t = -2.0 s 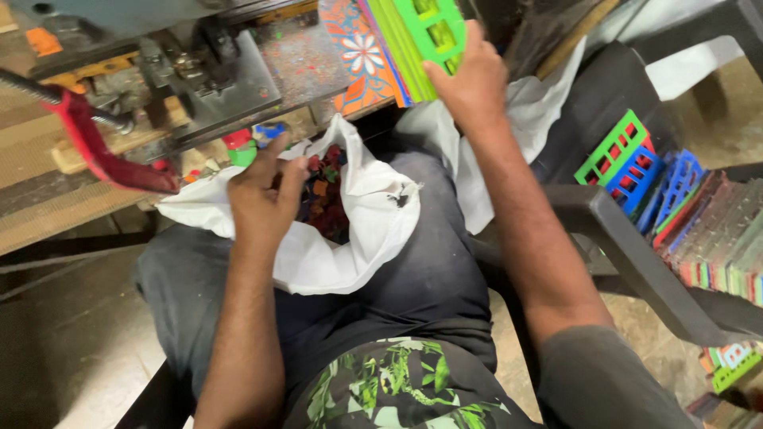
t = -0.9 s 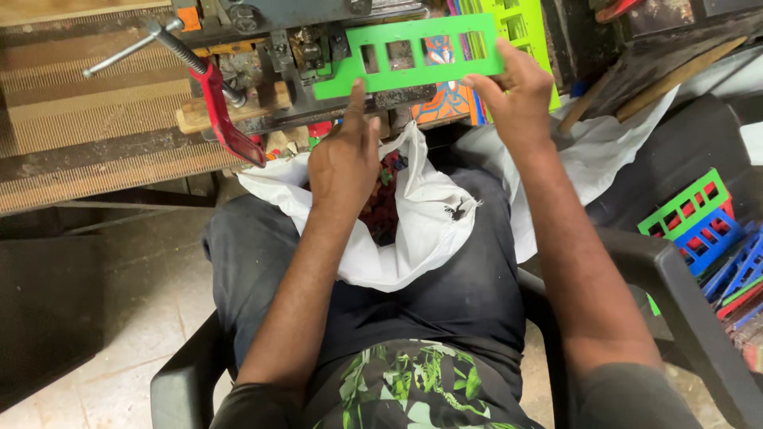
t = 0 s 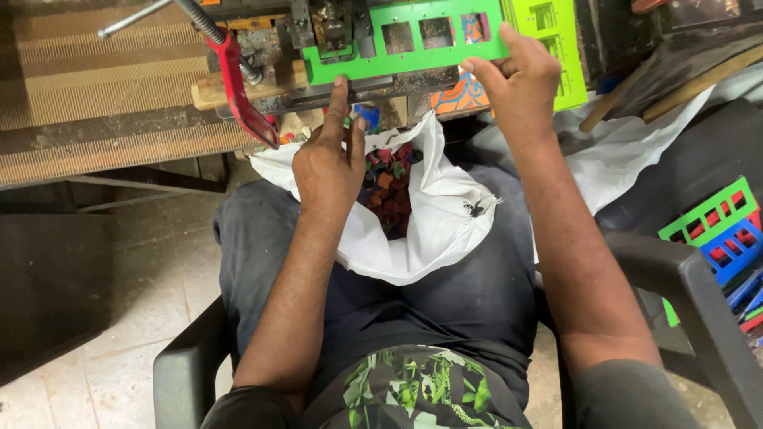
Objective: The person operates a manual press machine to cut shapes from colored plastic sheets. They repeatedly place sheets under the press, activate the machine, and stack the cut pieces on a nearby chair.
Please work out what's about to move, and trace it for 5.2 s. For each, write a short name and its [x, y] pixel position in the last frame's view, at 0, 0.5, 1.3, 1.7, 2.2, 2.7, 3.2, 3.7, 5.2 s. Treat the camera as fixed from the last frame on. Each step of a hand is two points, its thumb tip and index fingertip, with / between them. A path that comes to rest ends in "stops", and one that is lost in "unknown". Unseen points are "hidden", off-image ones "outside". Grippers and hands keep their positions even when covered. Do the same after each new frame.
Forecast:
green plastic sheet with square cutouts: [408, 42] [404, 45] [406, 43] [405, 43] [437, 57] outside outside outside outside
lime plastic sheet with square cutouts: [551, 26] [551, 26] [551, 26] [551, 26] [551, 26] [551, 26] [551, 26] [551, 26] [475, 54]
left hand: [359, 122]/[334, 76] [363, 122]/[336, 76] [363, 122]/[335, 75] [362, 121]/[335, 74] [354, 126]/[339, 94] [315, 158]/[309, 147] [313, 154]/[307, 142] [355, 130]/[351, 113] [403, 117]/[385, 69]
right hand: [466, 64]/[499, 28] [469, 64]/[498, 23] [471, 67]/[472, 35] [470, 67]/[472, 35] [487, 86]/[492, 55] outside outside [635, 168]/[662, 158] [544, 99]/[548, 74]

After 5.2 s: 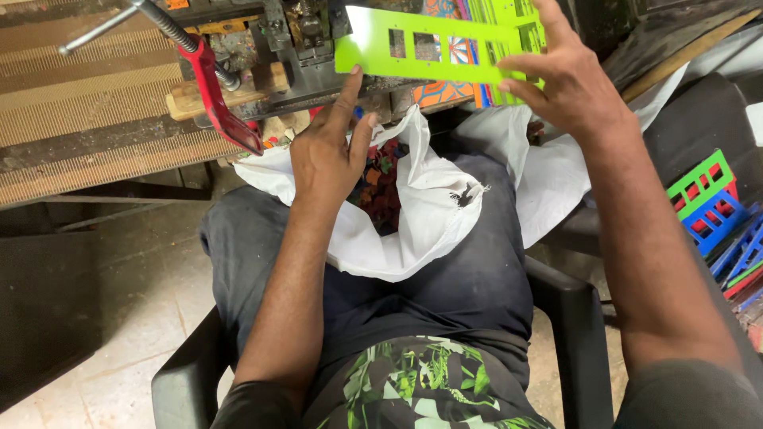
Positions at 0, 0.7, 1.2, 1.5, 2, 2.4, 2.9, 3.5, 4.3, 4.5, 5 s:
lime plastic sheet with square cutouts: [439, 49] [387, 35] [388, 34] [387, 33] [387, 33] [388, 32] [388, 31] outside outside outside hidden
lime plastic sheet with square cutouts: [507, 12] [507, 12] [507, 12] [507, 12] [507, 12] [507, 12] [507, 12] [507, 12] [507, 12] [507, 12] [539, 37]
left hand: [373, 114]/[352, 68] [342, 114]/[313, 74] [342, 113]/[313, 73] [342, 112]/[314, 74] [338, 112]/[315, 75] [338, 111]/[314, 73] [340, 112]/[313, 74] [283, 141]/[281, 143] [287, 121]/[281, 106] [315, 120]/[310, 99] [362, 131]/[357, 105]
right hand: [510, 89]/[511, 64] [465, 62]/[465, 33] [467, 57]/[468, 31] [463, 63]/[460, 29] [464, 65]/[456, 30] [460, 65]/[455, 32] [462, 62]/[454, 32] [721, 238]/[739, 234] outside [574, 116]/[614, 103] [513, 90]/[534, 73]

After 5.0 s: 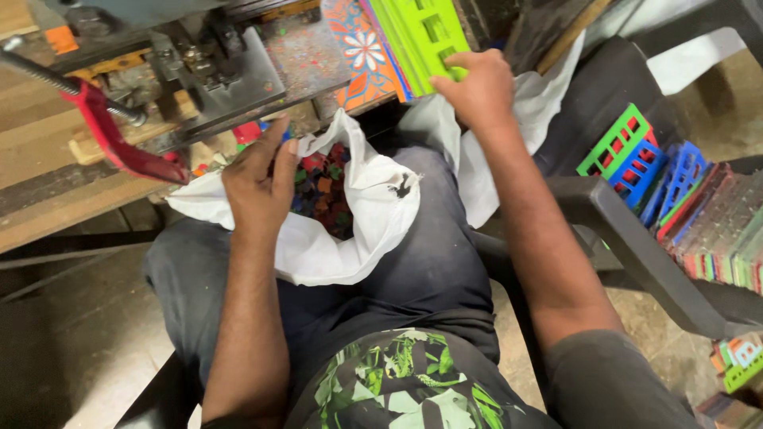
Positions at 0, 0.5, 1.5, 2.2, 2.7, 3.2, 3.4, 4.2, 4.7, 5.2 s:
lime plastic sheet with square cutouts: [432, 29] [374, 120] [285, 46] [287, 45] [285, 44] [285, 44] [288, 44] [288, 43] [617, 126] outside
left hand: [293, 142]/[282, 118] [298, 141]/[330, 132] [283, 127]/[244, 89] [282, 131]/[239, 89] [282, 130]/[241, 90] [284, 127]/[241, 88] [286, 129]/[240, 88] [287, 126]/[240, 88] [245, 156]/[245, 151] [263, 148]/[263, 147]
right hand: [437, 81]/[453, 61] [467, 183]/[462, 156] [377, 56]/[369, 29] [373, 53]/[367, 24] [378, 55]/[369, 25] [367, 60]/[361, 36] [366, 64]/[360, 38] [370, 62]/[361, 35] [608, 187]/[624, 174] outside

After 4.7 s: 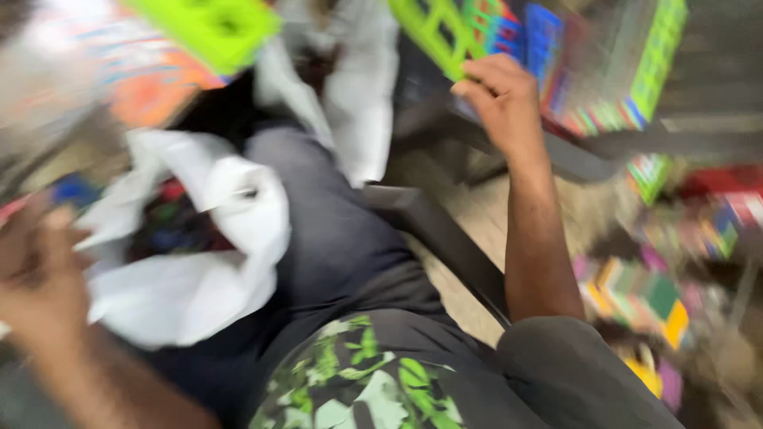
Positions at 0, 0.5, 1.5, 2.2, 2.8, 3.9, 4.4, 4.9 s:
lime plastic sheet with square cutouts: [434, 26] [657, 68] [657, 60] stops
lime plastic sheet with square cutouts: [205, 19] [205, 19] [205, 19] outside [87, 76] outside outside [10, 60]
left hand: [60, 227]/[62, 220] [83, 207]/[88, 203] [109, 213]/[99, 201] [147, 185]/[134, 167] [47, 123]/[111, 129] outside/[68, 176] [9, 167]/[84, 168] [11, 153]/[88, 154]
right hand: [460, 91]/[468, 72] [665, 60]/[681, 84] [425, 55]/[451, 52] [224, 28]/outside [217, 63]/[192, 33] [132, 45]/[102, 19] [126, 41]/[88, 18] [130, 32]/[93, 7]

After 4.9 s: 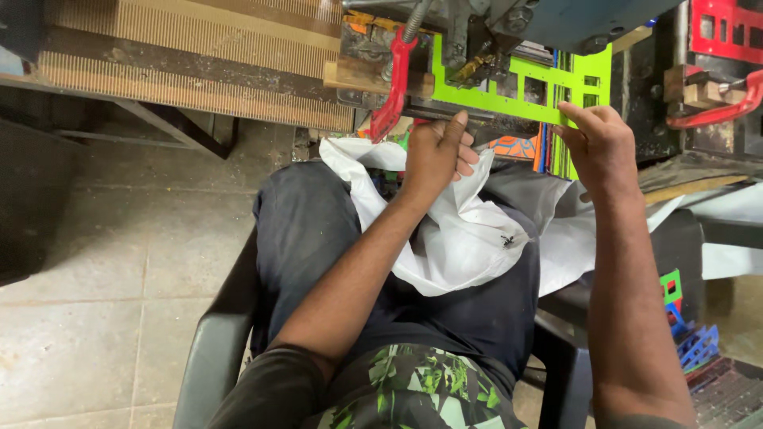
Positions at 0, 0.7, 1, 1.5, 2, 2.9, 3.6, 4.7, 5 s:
lime plastic sheet with square cutouts: [507, 87] [507, 88] [536, 128] outside outside hidden hidden hidden hidden
lime plastic sheet with square cutouts: [593, 74] [593, 74] [593, 74] [593, 74] [593, 74] [592, 139] [558, 112] [529, 94] [531, 97]
left hand: [462, 115]/[467, 143] [466, 129]/[468, 149] [458, 138]/[457, 155] [427, 134]/[427, 144] [425, 127]/[421, 134] [501, 171]/[500, 167] [494, 144]/[484, 110] [442, 150]/[440, 104] [443, 152]/[438, 104]
right hand: [558, 128]/[564, 109] [559, 129]/[563, 110] [586, 184]/[592, 167] outside outside [583, 220]/[613, 209] [575, 153]/[597, 133] [542, 128]/[572, 109] [541, 128]/[573, 111]

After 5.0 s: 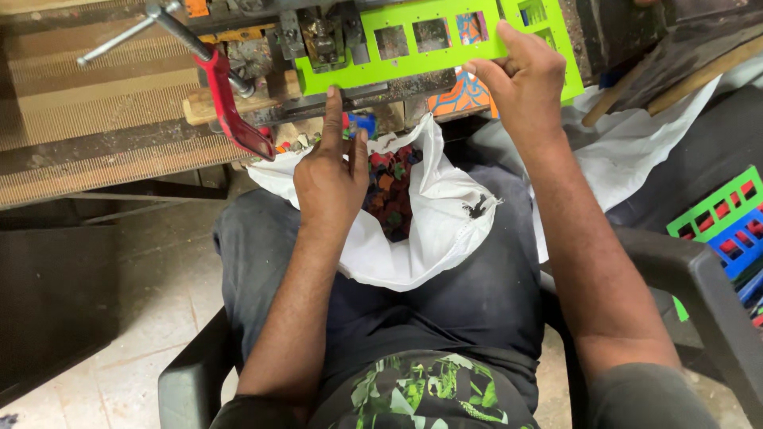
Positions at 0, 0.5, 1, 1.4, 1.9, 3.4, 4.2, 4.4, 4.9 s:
lime plastic sheet with square cutouts: [403, 44] [402, 46] [403, 46] [403, 46] [402, 47] outside hidden hidden hidden
lime plastic sheet with square cutouts: [539, 21] [539, 21] [539, 21] [539, 21] [539, 21] [539, 21] [487, 123] [491, 99] [447, 35]
left hand: [360, 135]/[327, 89] [359, 135]/[327, 88] [359, 135]/[328, 88] [361, 136]/[327, 89] [361, 136]/[331, 91] [371, 152]/[372, 147] [421, 144]/[428, 131] [408, 107]/[428, 113] [401, 122]/[374, 79]
right hand: [470, 64]/[498, 29] [472, 70]/[481, 31] [476, 74]/[473, 42] [477, 73]/[473, 49] [476, 72]/[471, 48] [616, 157]/[656, 143] [556, 196]/[570, 162] [558, 157]/[572, 130] [520, 63]/[537, 39]

